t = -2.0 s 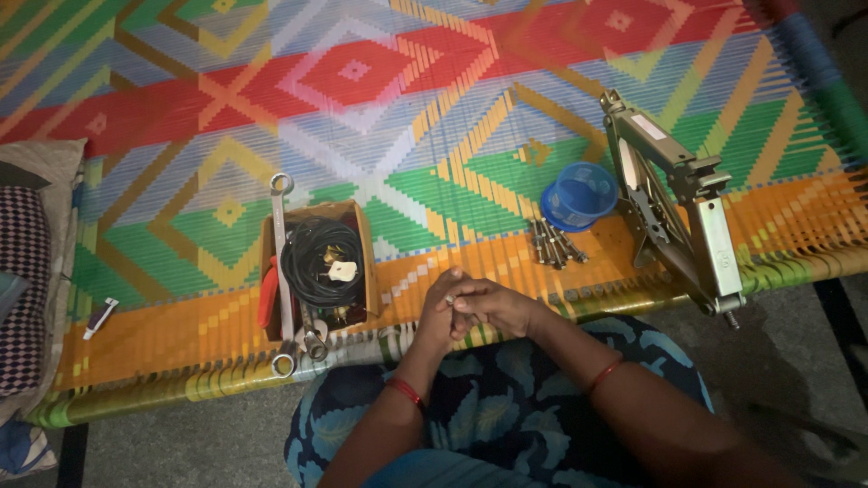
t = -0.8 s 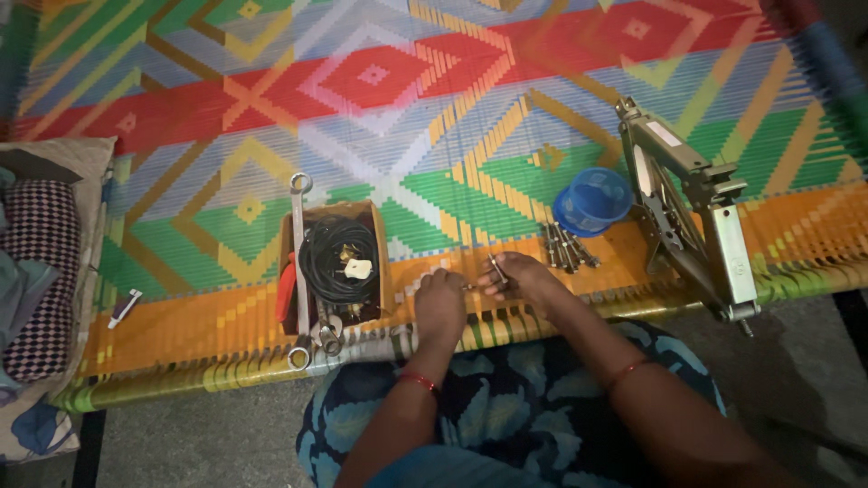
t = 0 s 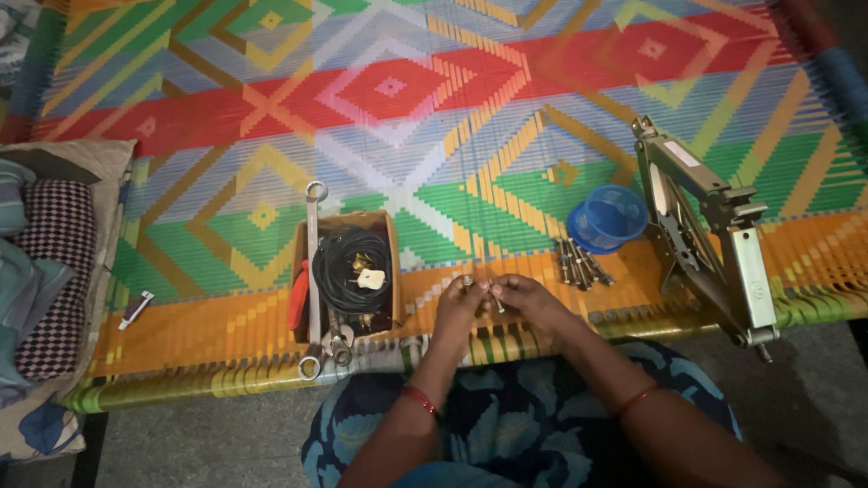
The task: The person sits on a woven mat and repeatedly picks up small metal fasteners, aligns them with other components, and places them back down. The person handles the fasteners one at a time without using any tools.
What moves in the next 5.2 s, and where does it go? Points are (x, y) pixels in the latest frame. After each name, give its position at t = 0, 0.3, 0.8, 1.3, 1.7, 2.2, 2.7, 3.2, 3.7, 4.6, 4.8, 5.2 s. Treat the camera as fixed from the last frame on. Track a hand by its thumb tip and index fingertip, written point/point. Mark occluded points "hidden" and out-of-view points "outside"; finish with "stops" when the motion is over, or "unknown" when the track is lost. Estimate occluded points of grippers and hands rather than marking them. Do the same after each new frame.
small metal bolt: (468, 282) (467, 283) (465, 287) (468, 290) (470, 294) (478, 308) (495, 322) (506, 368) (503, 347) stops
small metal bolt: (496, 300) (494, 304) (487, 305) (489, 310) (494, 316) (498, 328) (522, 349) (534, 394) (531, 376) stops
left hand: (483, 285)/(484, 287) (480, 285)/(485, 280) (482, 288)/(478, 292) (484, 294)/(474, 298) (485, 298)/(482, 305) (491, 313)/(486, 315) (513, 329)/(512, 331) (526, 372)/(525, 370) (521, 353)/(521, 353) (521, 349)/(516, 346) stops
right hand: (497, 287)/(490, 291) (493, 290)/(488, 298) (503, 276)/(497, 293) (505, 278)/(500, 283) (495, 299)/(486, 292) (495, 321)/(486, 322) (539, 338)/(522, 339) (544, 374)/(527, 381) (542, 359)/(530, 364) (552, 347)/(538, 355) (543, 353)/(530, 365) (549, 349)/(532, 359)

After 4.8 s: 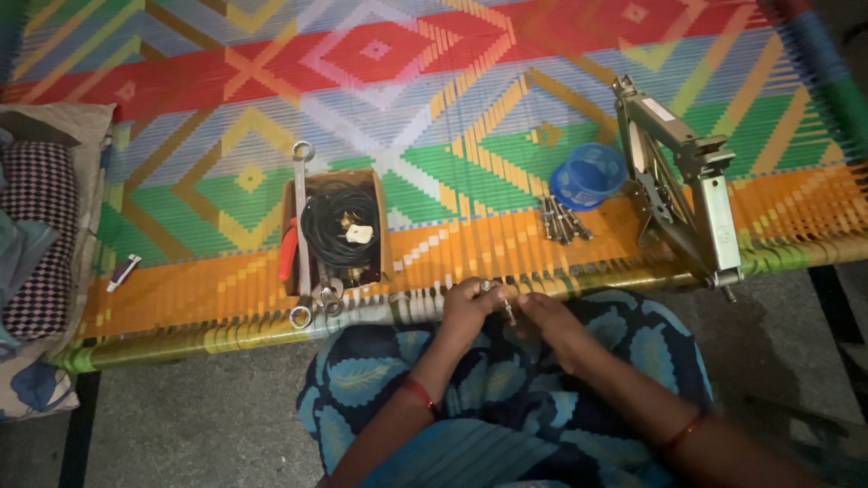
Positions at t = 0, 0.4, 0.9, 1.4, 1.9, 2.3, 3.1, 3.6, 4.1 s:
small metal bolt: (486, 286) (487, 286) (490, 288) (499, 291) (509, 287) (505, 284) hidden hidden hidden
small metal bolt: (509, 312) (510, 311) (511, 313) (524, 294) (533, 291) (526, 287) (529, 288) (532, 293) (533, 294)
left hand: (501, 290)/(501, 290) (503, 291)/(502, 290) (506, 293)/(502, 294) (500, 297)/(505, 280) (506, 292)/(503, 258) (507, 291)/(504, 259) (509, 293)/(513, 266) (519, 314)/(512, 262) (516, 309)/(511, 308)
right hand: (523, 295)/(511, 309) (528, 289)/(512, 302) (512, 304)/(506, 307) (528, 297)/(528, 290) (517, 294)/(508, 291) (523, 291)/(513, 281) (521, 291)/(519, 291) (516, 299)/(523, 300) (517, 297)/(524, 302)

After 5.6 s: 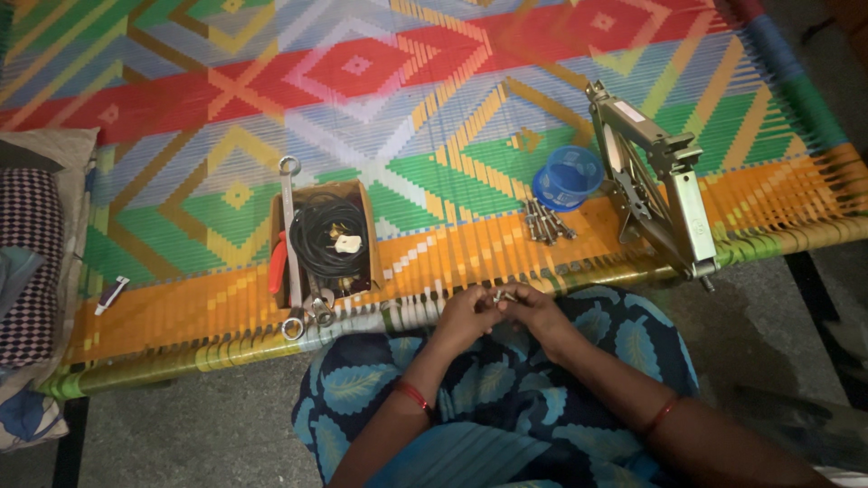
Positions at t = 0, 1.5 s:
left hand: (504, 311)/(492, 309) (488, 291)/(489, 289)

